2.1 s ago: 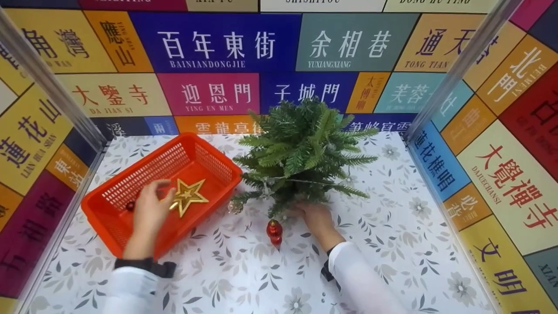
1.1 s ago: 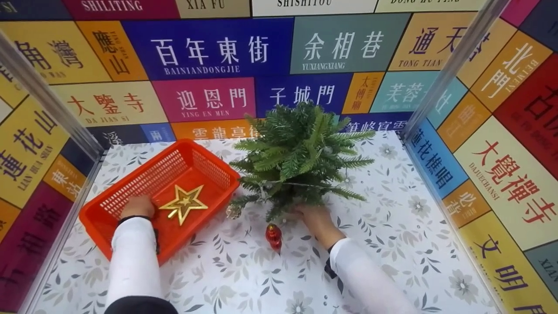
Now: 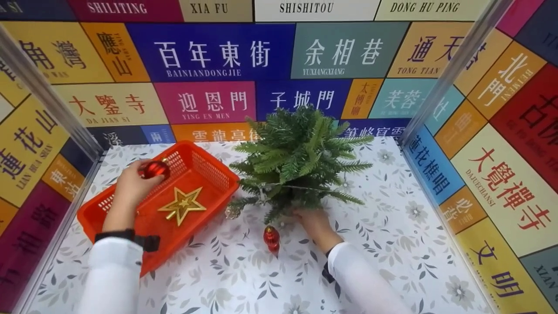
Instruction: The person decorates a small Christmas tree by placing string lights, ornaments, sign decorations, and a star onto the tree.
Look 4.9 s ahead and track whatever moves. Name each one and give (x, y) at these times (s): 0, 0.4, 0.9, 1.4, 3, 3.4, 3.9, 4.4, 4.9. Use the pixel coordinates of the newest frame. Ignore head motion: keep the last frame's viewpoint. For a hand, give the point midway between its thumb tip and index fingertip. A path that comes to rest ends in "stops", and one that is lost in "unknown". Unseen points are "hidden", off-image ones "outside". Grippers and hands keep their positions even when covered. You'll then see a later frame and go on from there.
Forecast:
large red ribbed ball ornament: (155, 170) (187, 197) (196, 219) (200, 221) (239, 228) (246, 230) (255, 236) (267, 247) (268, 249)
left hand: (164, 167) (192, 192) (199, 216) (202, 218) (242, 224) (249, 227) (258, 232) (270, 242) (271, 244)
right hand: (298, 209) (299, 211) (299, 210) (305, 217) (294, 210) (291, 217) (283, 237) (290, 238) (291, 237)

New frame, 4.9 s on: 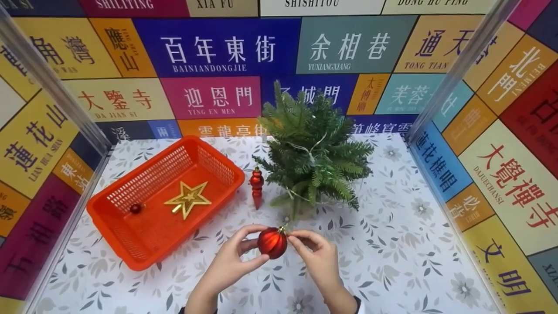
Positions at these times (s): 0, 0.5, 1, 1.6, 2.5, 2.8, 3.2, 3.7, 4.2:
large red ribbed ball ornament: (272, 242) (275, 248) (289, 244) (290, 242) (299, 207) (298, 202) (298, 207) (304, 207) (304, 208)
left hand: (275, 238) (277, 244) (277, 240) (293, 225) (299, 176) (296, 166) (298, 171) (303, 177) (302, 178)
right hand: (295, 231) (301, 225) (292, 230) (294, 222) (306, 169) (308, 161) (310, 164) (309, 167) (352, 188)

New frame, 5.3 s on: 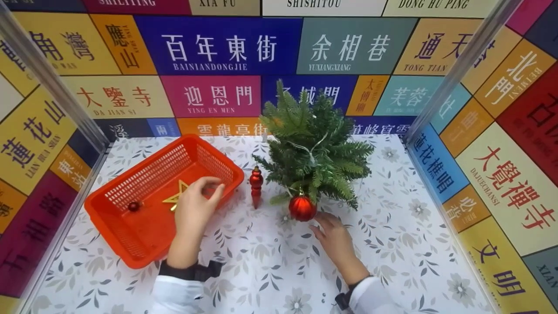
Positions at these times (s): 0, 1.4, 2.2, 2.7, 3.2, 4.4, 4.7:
small dark red ball ornament: (133, 206) hidden hidden hidden hidden (236, 204) (266, 216)
right hand: (316, 217) (317, 210) (317, 213) (318, 212) (307, 206) (302, 209) (299, 210)

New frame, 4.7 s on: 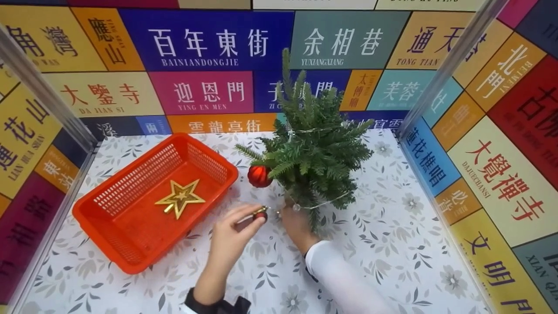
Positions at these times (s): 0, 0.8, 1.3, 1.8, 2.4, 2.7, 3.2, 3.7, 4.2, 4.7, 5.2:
small dark red ball ornament: (260, 215) (268, 222) (275, 226) (278, 230) (292, 230) (299, 233) (296, 231) (320, 203) stops
left hand: (268, 209) (277, 216) (283, 219) (287, 223) (300, 216) (306, 217) (306, 215) (325, 190) (323, 181) (320, 194) (317, 193)
right hand: (294, 206) (292, 232) (299, 220) (301, 215) (305, 213) (306, 214) (311, 213) (336, 192) (337, 182) (331, 195) (338, 193)

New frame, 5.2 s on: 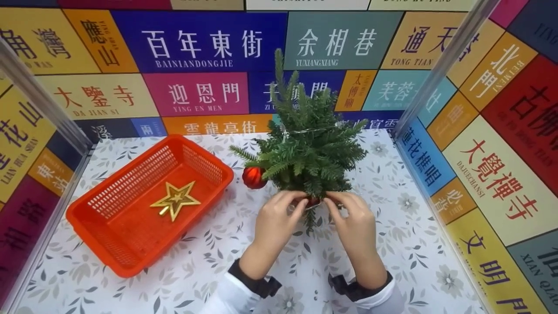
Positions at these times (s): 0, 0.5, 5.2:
small dark red ball ornament: (312, 201) (287, 195) (287, 195)
left hand: (311, 194) (253, 188) unknown
right hand: (332, 193) (343, 213) unknown

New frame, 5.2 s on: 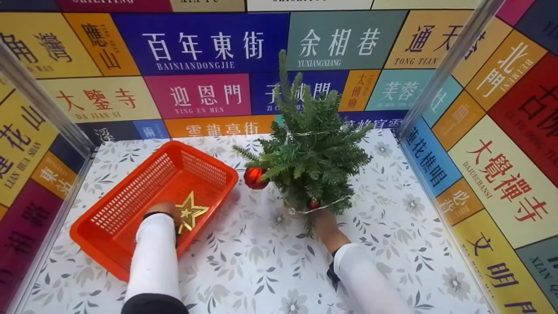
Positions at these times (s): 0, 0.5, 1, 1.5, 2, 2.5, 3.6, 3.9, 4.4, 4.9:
gold star tree topper: hidden hidden (188, 213) (185, 208) (174, 179) (169, 140) (261, 108) (292, 109) (321, 92) (332, 58)

